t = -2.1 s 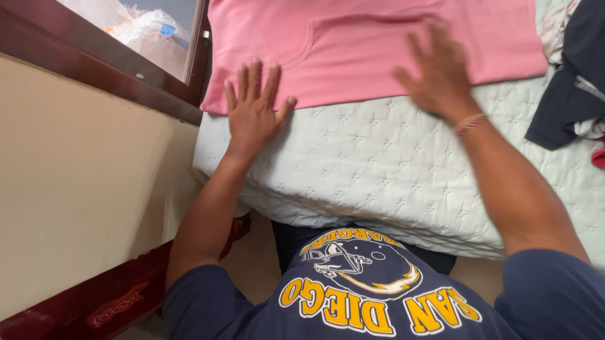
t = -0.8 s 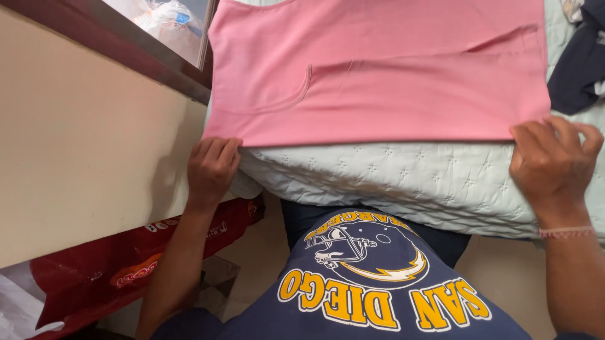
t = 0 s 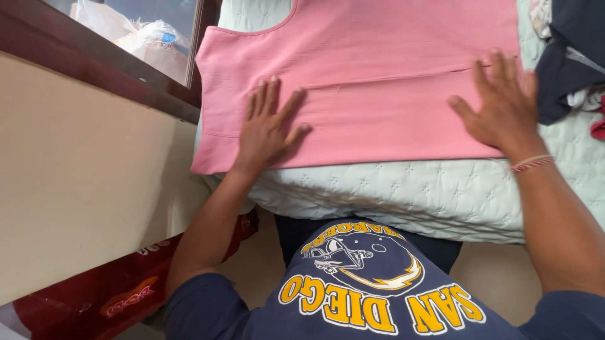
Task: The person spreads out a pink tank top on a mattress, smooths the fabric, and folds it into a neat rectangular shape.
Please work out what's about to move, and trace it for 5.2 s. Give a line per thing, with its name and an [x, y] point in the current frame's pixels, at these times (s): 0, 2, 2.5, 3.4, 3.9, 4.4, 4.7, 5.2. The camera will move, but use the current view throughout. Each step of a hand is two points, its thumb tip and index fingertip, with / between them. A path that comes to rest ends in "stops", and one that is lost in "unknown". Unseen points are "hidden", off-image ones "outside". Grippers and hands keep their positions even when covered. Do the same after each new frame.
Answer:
pink tank top: [364, 76] hidden [365, 77] [360, 97] [361, 98] [358, 97] [359, 99] [359, 105]

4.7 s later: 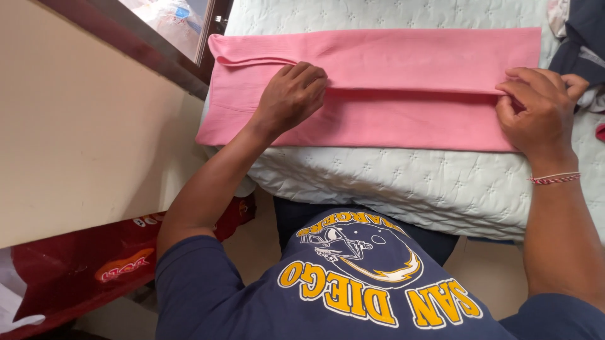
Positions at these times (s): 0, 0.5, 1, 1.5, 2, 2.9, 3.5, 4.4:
left hand: [324, 86]/[325, 86] [333, 103]/[327, 87] [316, 71]/[292, 32] [241, 59]/[209, 36] [253, 59]/[229, 34] [375, 95]/[368, 51] [390, 90]/[390, 48] [443, 119]/[453, 78]
right hand: [510, 93]/[498, 91] [484, 107]/[483, 101] [444, 66]/[475, 33] [461, 62]/[506, 24] [460, 69]/[490, 40] [435, 72]/[473, 34] [528, 51]/[548, 22] [519, 54]/[535, 59]

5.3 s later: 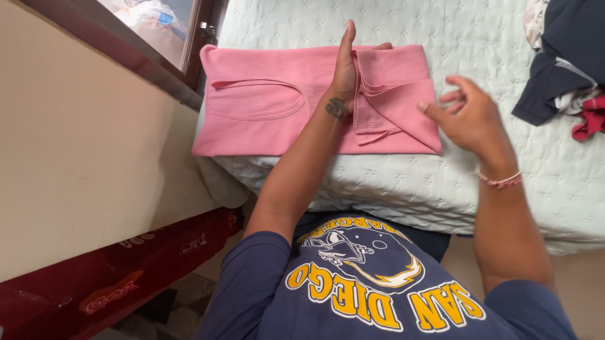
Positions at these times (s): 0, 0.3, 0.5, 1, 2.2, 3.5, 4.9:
pink tank top: [321, 100] [316, 102] [314, 101] [317, 102] [316, 100] [405, 97] [418, 99]
left hand: [350, 23]/[397, 48] [385, 63]/[366, 72] [372, 58]/[365, 60] [367, 40]/[357, 47] [387, 132]/[378, 72] [442, 123]/[431, 74] [300, 39]/[287, 45]
right hand: [421, 103]/[446, 79] [418, 122]/[428, 108] [413, 127]/[414, 122] [379, 150]/[371, 151] [384, 102]/[396, 60] [506, 77]/[517, 94] [356, 85]/[369, 58]

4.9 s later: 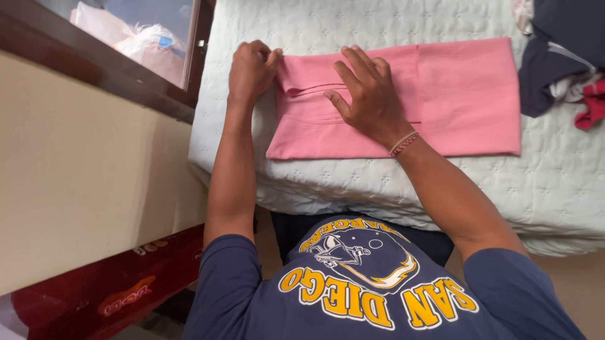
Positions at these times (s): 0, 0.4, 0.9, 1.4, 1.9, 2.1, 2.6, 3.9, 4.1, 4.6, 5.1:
pink tank top: [397, 100] [395, 100] [390, 99] [387, 99] [339, 96] [326, 97] [320, 103] stops
left hand: [277, 52]/[266, 58] [312, 79]/[303, 49] [430, 137]/[437, 98] [450, 82]/[446, 87] [312, 56]/[308, 66] [285, 65]/[281, 66] [317, 101]/[305, 73] [322, 100]/[300, 60] [330, 119]/[312, 78] [315, 109]/[290, 63] [313, 129]/[286, 76]
right hand: [328, 93]/[338, 65] [425, 86]/[438, 54] [523, 106]/[528, 108] [482, 107]/[485, 107] [308, 131]/[299, 119] [287, 138]/[277, 126] [328, 111]/[331, 81] [339, 131]/[355, 75] [330, 105]/[338, 60] [325, 130]/[339, 75] [329, 122]/[349, 72]

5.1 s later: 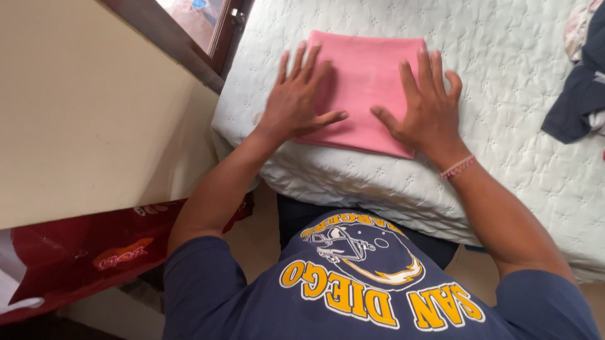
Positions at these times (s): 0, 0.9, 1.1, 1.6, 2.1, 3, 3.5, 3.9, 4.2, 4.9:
pink tank top: [361, 93] [361, 93] [361, 93] [361, 93] [366, 91] [392, 72] [444, 12] [395, 77] [395, 87] [392, 84]
left hand: [349, 116]/[332, 58] [344, 73]/[335, 33] [339, 74]/[325, 34] [333, 128]/[320, 81] [387, 59]/[425, 36] [407, 29]/[423, 21] unknown
right hand: [370, 112]/[400, 65] [368, 112]/[391, 62] [374, 115]/[409, 62] [379, 123]/[403, 80] [405, 121]/[418, 133] [447, 81]/[460, 87] [480, 69]/[468, 55] [422, 139]/[419, 139] [414, 150]/[417, 145] [387, 102]/[399, 66]

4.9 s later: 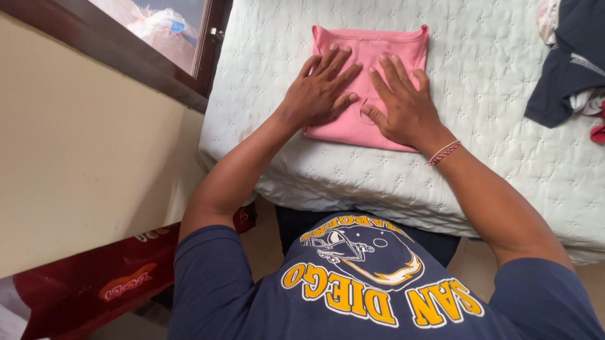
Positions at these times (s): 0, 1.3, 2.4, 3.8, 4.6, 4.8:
pink tank top: [367, 89] [367, 89] [385, 132] [387, 144] outside outside
left hand: [358, 95]/[363, 60] [350, 141]/[357, 130] [336, 160]/[359, 175] [353, 162]/[352, 135] outside outside
right hand: [364, 108]/[373, 71] [374, 152]/[394, 107] [420, 154]/[410, 147] [438, 168]/[427, 144] outside outside

